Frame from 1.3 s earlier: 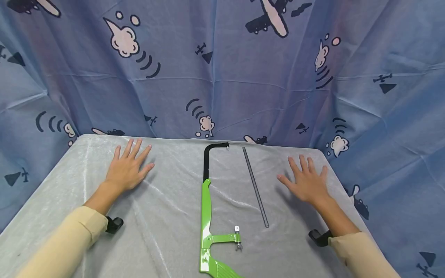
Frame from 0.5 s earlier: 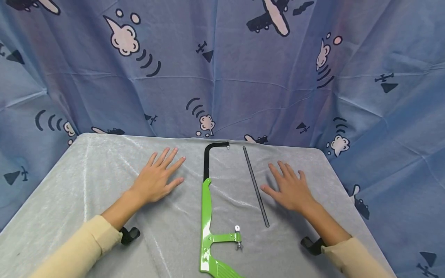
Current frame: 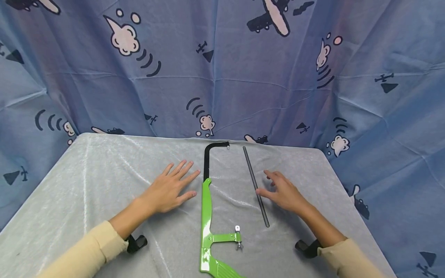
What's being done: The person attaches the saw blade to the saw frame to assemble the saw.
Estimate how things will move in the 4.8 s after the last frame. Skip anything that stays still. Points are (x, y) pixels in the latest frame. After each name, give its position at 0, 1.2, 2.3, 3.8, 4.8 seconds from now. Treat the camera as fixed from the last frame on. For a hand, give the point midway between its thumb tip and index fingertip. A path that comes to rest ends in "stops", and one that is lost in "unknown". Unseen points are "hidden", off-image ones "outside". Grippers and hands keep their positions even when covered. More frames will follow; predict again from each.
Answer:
left hand: (206, 181) (229, 217) (237, 233) (229, 240) (228, 239)
right hand: (268, 180) (264, 188) (263, 188) (263, 188) (261, 185)

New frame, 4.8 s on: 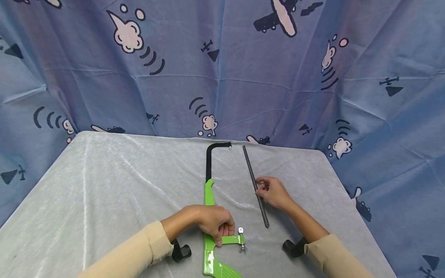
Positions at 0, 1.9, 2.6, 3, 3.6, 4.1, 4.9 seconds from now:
thin metal saw blade: (256, 187) (241, 188) (239, 188) (239, 188) stops
right hand: (264, 186) (250, 187) (248, 187) (248, 188) (246, 188) stops

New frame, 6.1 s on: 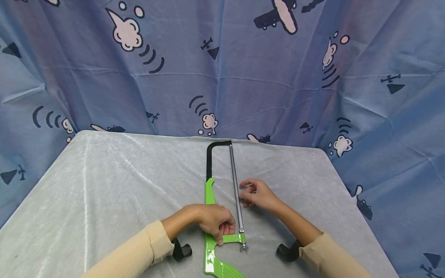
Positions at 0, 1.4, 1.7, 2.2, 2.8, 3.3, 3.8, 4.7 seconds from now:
right hand: (247, 189) (252, 239) (253, 243) (256, 249) (252, 248) (252, 247) (254, 248) (253, 252)

